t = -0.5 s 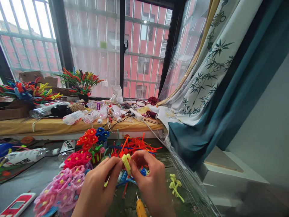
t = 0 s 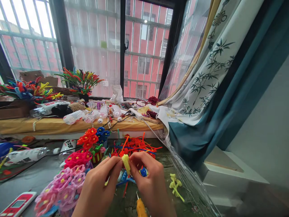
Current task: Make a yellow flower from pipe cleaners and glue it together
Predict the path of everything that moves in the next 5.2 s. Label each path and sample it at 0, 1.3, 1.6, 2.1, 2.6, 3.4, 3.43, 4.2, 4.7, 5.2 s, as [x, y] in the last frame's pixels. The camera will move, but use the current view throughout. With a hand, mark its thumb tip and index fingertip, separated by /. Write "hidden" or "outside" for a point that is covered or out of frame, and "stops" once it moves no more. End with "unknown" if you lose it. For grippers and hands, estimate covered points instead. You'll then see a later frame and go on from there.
yellow pipe cleaner flower: [126, 163] [128, 159] [127, 158] [129, 158] [129, 156] [128, 155] [128, 155] [131, 165] [133, 167] [133, 167]
left hand: [123, 162]/[123, 173] [124, 163]/[126, 157] [123, 161]/[125, 153] [123, 162]/[126, 157] [124, 161]/[125, 157] [125, 161]/[125, 160] [125, 161]/[125, 160] [126, 164]/[128, 160] [124, 170]/[131, 164] [126, 168]/[130, 162]
right hand: [129, 161]/[127, 165] [124, 162]/[122, 165] [124, 162]/[120, 165] [127, 160]/[123, 160] [130, 158]/[124, 159] [130, 161]/[124, 161] [130, 161]/[124, 161] [133, 159]/[131, 163] stops

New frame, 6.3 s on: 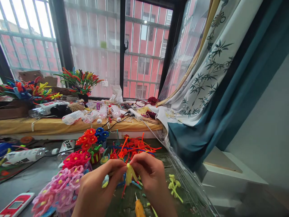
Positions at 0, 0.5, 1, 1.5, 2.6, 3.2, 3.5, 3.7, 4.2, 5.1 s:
yellow pipe cleaner flower: [130, 172] [128, 166] [128, 160] [127, 164] [127, 158] [126, 160] [126, 161] [127, 160] [128, 160] [128, 164]
left hand: [124, 169]/[123, 170] [121, 166]/[122, 163] [121, 163]/[122, 162] [125, 175]/[125, 175] [120, 173]/[121, 164] [121, 168]/[123, 163] [119, 172]/[124, 164] [122, 171]/[126, 162] [123, 172]/[125, 156] [118, 163]/[114, 173]
right hand: [132, 165]/[129, 170] [128, 165]/[124, 167] [124, 163]/[125, 177] [126, 167]/[123, 176] [126, 163]/[125, 163] [126, 165]/[124, 170] [129, 165]/[124, 169] [131, 163]/[125, 167] [131, 162]/[125, 162] [134, 160]/[128, 161]

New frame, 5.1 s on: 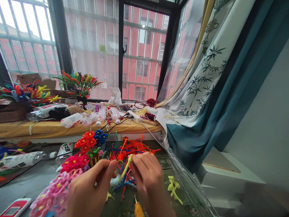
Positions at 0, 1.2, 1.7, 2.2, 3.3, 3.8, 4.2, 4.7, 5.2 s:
yellow pipe cleaner flower: [127, 166] [127, 170] [128, 174] [130, 178] [134, 176] [131, 174] [129, 172] [128, 169] [129, 172]
left hand: [117, 165]/[113, 175] [113, 180]/[124, 170] [124, 181]/[132, 170] [129, 178]/[131, 181] [129, 179]/[133, 177] [129, 182]/[135, 179] [124, 172]/[127, 175] [126, 169]/[125, 177] [124, 172]/[128, 179]
right hand: [132, 162]/[127, 163] [135, 169]/[127, 175] [137, 170]/[133, 182] [136, 175]/[131, 187] [128, 177]/[133, 190] [136, 178]/[137, 192] [128, 172]/[131, 186] [135, 171]/[130, 182] [130, 176]/[129, 187]

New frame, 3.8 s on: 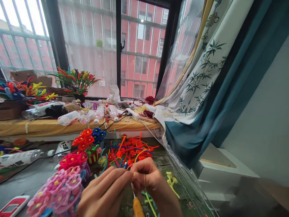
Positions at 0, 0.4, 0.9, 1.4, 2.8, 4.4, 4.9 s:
yellow pipe cleaner flower: [128, 171] [126, 169] [125, 166] [126, 169] [136, 171] [142, 170] [135, 156]
left hand: [125, 179]/[132, 176] [121, 169]/[124, 172] [123, 166]/[123, 174] [121, 169]/[125, 176] [126, 169]/[130, 177] [138, 170]/[136, 181] [131, 166]/[130, 169]
right hand: [133, 175]/[135, 188] [126, 169]/[128, 183] [132, 168]/[128, 179] [127, 172]/[127, 183] [137, 168]/[130, 179] [133, 168]/[133, 177] [128, 162]/[131, 167]

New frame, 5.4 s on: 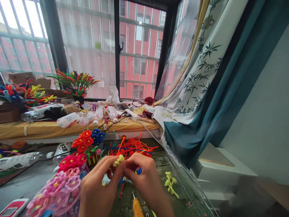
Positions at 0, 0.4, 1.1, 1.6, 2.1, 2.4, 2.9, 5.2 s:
yellow pipe cleaner flower: [119, 161] [124, 157] [124, 168] [125, 167] [126, 163] [129, 163] [122, 168] [132, 161]
left hand: [123, 164]/[122, 163] [120, 162]/[119, 161] [130, 169]/[126, 176] [129, 174]/[125, 179] [124, 170]/[126, 172] [123, 177]/[130, 173] [115, 173]/[113, 168] unknown
right hand: [118, 166]/[120, 173] [119, 166]/[121, 167] [125, 166]/[122, 173] [127, 169]/[124, 176] [129, 165]/[127, 173] [130, 166]/[128, 174] [125, 169]/[124, 178] [134, 171]/[129, 181]

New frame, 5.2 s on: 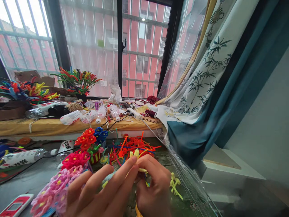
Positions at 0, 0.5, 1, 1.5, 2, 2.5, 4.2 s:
yellow pipe cleaner flower: [136, 161] [136, 164] [136, 166] [139, 163] [136, 176] [135, 175] [134, 167]
right hand: [138, 172]/[133, 182] [141, 173]/[135, 181] [145, 169]/[138, 177] [139, 167]/[135, 178] [132, 173]/[128, 187] [131, 171]/[128, 187] [135, 165]/[131, 175]

